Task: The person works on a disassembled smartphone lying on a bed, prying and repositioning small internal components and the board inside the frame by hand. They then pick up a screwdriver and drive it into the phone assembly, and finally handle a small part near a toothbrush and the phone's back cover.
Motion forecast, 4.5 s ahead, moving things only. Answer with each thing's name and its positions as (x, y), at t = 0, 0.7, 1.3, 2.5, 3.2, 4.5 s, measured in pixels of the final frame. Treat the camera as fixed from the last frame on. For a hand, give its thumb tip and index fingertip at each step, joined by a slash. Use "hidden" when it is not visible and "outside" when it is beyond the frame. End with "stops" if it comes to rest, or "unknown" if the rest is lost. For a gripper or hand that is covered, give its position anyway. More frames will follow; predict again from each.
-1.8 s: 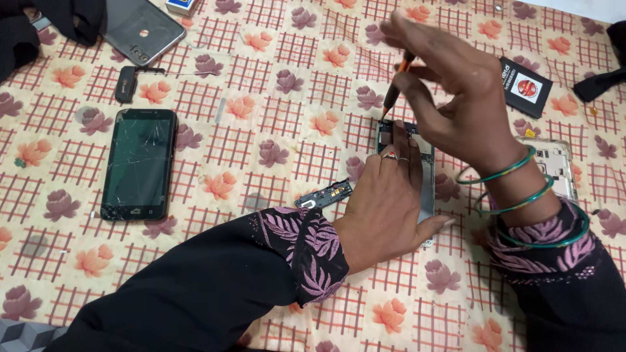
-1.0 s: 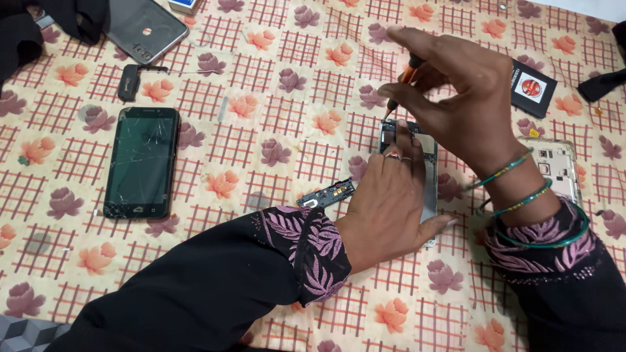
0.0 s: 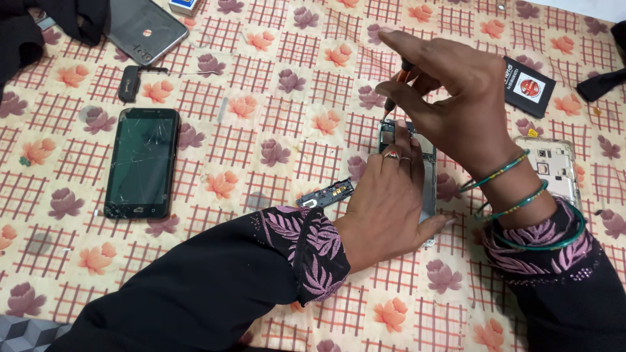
left hand: (446, 224)/(417, 169) (452, 337)/(435, 244) (444, 339)/(435, 255) (433, 317)/(445, 265) (434, 319)/(446, 265) (447, 348)/(448, 265)
right hand: (388, 88)/(380, 34) (388, 82)/(372, 28) (378, 81)/(377, 22) (373, 91)/(369, 34) (387, 92)/(371, 31) (367, 96)/(365, 45)

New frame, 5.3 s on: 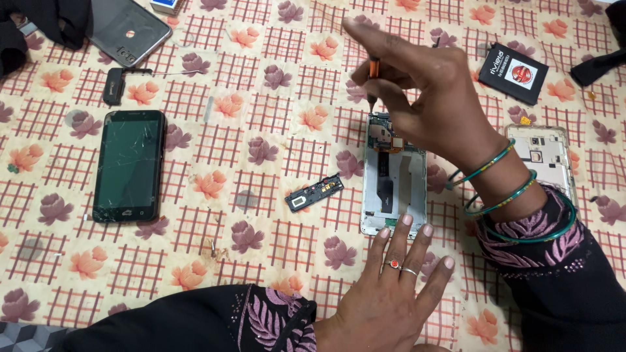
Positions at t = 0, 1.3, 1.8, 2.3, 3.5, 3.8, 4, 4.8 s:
orange and black screwdriver: (374, 74) (377, 70) (372, 78) (474, 48) (470, 89) (457, 86) (462, 79) (468, 81)
right hand: (366, 85)/(351, 30) (365, 85)/(356, 23) (376, 86)/(351, 37) (466, 53)/(495, 2) (470, 93)/(491, 41) (445, 91)/(455, 33) (450, 89)/(465, 28) (459, 83)/(485, 27)

